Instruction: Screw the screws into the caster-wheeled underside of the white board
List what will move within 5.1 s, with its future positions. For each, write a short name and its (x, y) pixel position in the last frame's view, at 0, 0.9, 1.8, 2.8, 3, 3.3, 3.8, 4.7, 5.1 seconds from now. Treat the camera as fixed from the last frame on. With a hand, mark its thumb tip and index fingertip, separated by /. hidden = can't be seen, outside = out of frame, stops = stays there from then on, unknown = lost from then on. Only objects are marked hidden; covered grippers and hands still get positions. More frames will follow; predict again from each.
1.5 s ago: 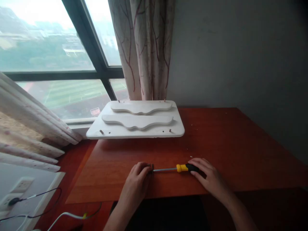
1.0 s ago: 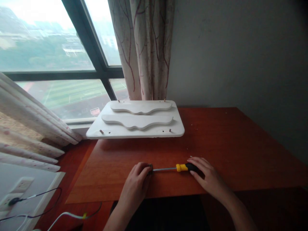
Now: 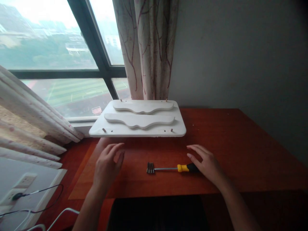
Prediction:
white board with caster wheels: (140, 118) (144, 119) (160, 133) (164, 132) stops
white wavy rail: (143, 107) (143, 107) (143, 107) (143, 107) (143, 107) (165, 121) (165, 120) (165, 111) (164, 105)
left hand: (123, 152)/(123, 145) (109, 131)/(110, 131) (122, 156)/(122, 154) (120, 147)/(121, 142) (125, 132)/(127, 131) (134, 119)/(133, 117) (136, 122)/(135, 119) (136, 115)/(136, 113) (135, 108)/(135, 107)
right hand: (189, 154)/(187, 148) (176, 129)/(175, 133) (203, 151)/(200, 153) (209, 145)/(206, 145) (208, 134)/(206, 133) (196, 121)/(194, 118) (191, 120)/(189, 116) (191, 114)/(187, 111) (191, 107)/(188, 104)

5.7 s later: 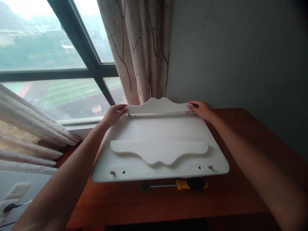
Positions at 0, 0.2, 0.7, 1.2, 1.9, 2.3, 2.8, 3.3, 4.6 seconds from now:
left hand: (129, 109)/(129, 108) (129, 109)/(128, 107) (129, 108)/(129, 110) (129, 109)/(129, 110) (128, 115)/(126, 111) (128, 115)/(127, 112) (128, 115)/(128, 112) (131, 113)/(131, 111) (130, 118)/(136, 108)
right hand: (187, 106)/(186, 104) (187, 106)/(186, 104) (186, 105)/(185, 107) (187, 105)/(185, 106) (190, 111)/(188, 108) (189, 111)/(187, 108) (190, 113)/(187, 109) (191, 111)/(188, 109) (195, 113)/(185, 106)

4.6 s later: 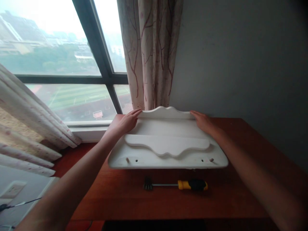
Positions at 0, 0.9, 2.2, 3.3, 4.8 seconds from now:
white wavy rail: (167, 144) (168, 145) (169, 137) (170, 146) (173, 155)
left hand: (138, 119)/(144, 111) (136, 123)/(140, 118) (133, 138)/(136, 133) (130, 146)/(132, 144) (127, 159)/(128, 151)
right hand: (196, 119)/(187, 112) (201, 128)/(198, 119) (203, 135)/(198, 130) (208, 147)/(203, 146) (216, 159)/(212, 152)

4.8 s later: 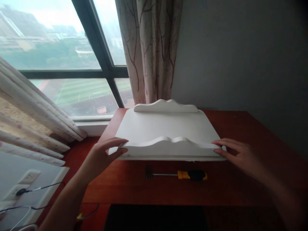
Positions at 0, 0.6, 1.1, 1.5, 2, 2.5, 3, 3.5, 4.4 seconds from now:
left hand: (127, 150)/(128, 143) (127, 153)/(126, 145) (126, 153)/(126, 146) (127, 152)/(127, 146) (127, 153)/(127, 146) (124, 154)/(126, 144) (122, 153)/(125, 148) (113, 150)/(118, 144) (122, 133)/(122, 128)
right hand: (216, 150)/(212, 145) (216, 153)/(212, 148) (216, 153)/(211, 147) (215, 152)/(211, 146) (215, 153)/(211, 145) (221, 150)/(215, 143) (217, 150)/(212, 147) (219, 147)/(216, 142) (215, 136)/(213, 131)

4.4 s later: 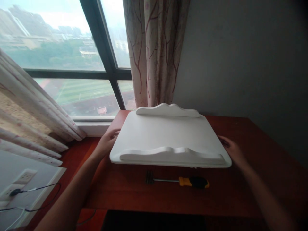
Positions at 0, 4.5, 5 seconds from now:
right hand: (217, 142)/(215, 137) (207, 116)/(203, 120) (207, 116)/(203, 118)

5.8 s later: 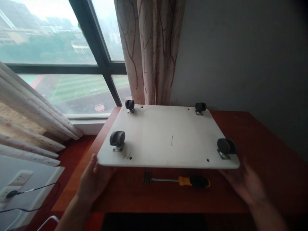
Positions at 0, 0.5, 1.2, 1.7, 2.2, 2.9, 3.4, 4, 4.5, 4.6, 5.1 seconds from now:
yellow and black screwdriver: (183, 181) (183, 181) (183, 181) (184, 180) (188, 180) (190, 182) (198, 186) (233, 200) (283, 177) (301, 168) (284, 158)
left hand: (96, 151)/(108, 145) (99, 154)/(108, 150) (117, 182)/(118, 177) (147, 186)/(151, 178) (149, 184)/(152, 176) (154, 180)/(158, 176) (154, 180)/(158, 179) (179, 185)/(180, 185) (209, 164)/(212, 162) (211, 161)/(214, 159) (208, 159)/(211, 158)
right hand: (241, 156)/(229, 151) (241, 163)/(225, 155) (225, 186)/(220, 182) (200, 187)/(194, 177) (206, 187)/(199, 176) (209, 190)/(202, 177) (221, 196)/(213, 182) (272, 216)/(266, 189) unknown

